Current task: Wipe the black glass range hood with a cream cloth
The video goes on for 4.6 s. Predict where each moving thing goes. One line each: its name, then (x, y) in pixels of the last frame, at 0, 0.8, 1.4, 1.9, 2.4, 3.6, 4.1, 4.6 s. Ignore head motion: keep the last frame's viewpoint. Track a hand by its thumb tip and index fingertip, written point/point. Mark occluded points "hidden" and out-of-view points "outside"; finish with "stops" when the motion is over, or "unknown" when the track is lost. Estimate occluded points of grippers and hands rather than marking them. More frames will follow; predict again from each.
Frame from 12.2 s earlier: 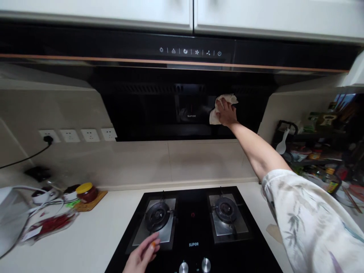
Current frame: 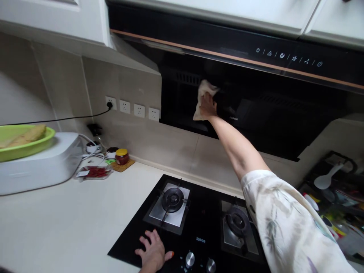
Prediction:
cream cloth: (204, 99) (280, 124) (254, 113) (236, 105) (174, 89) hidden (242, 96) (191, 84)
left hand: (164, 250)/(155, 232) (165, 245)/(157, 229) (214, 139)/(217, 128) (233, 119)/(242, 108) (187, 95)/(175, 85) unknown
right hand: (202, 105)/(202, 97) (231, 113)/(235, 109) unknown

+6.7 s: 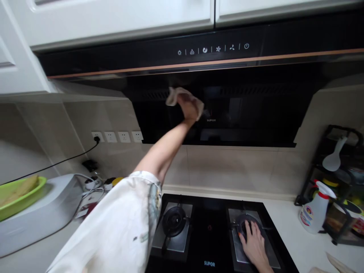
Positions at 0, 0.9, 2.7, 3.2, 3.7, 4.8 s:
cream cloth: (185, 100) (151, 101) (149, 104) (154, 102) (161, 105) (174, 100)
left hand: (193, 99)/(185, 92) (163, 94)/(158, 93) (152, 104)/(152, 99) (159, 106)/(154, 96) (168, 104)/(159, 96) (179, 105)/(177, 94)
right hand: (242, 233)/(246, 223) (246, 236)/(247, 226) (250, 242)/(247, 230) stops

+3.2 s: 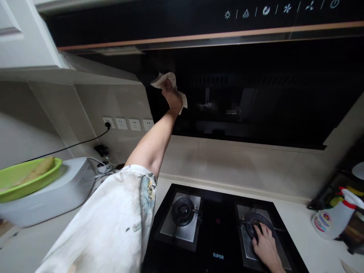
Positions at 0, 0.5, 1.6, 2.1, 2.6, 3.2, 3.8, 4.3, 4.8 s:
cream cloth: (169, 89) (176, 92) (192, 87) (191, 92) (201, 94) (217, 84) (221, 91) (225, 91) (243, 82)
left hand: (174, 94)/(169, 82) (183, 92)/(175, 82) (196, 94)/(195, 82) (194, 98)/(193, 87) (205, 99)/(204, 89) (214, 95)/(219, 82) (221, 100)/(225, 90) (224, 99)/(230, 90) (236, 93)/(244, 84)

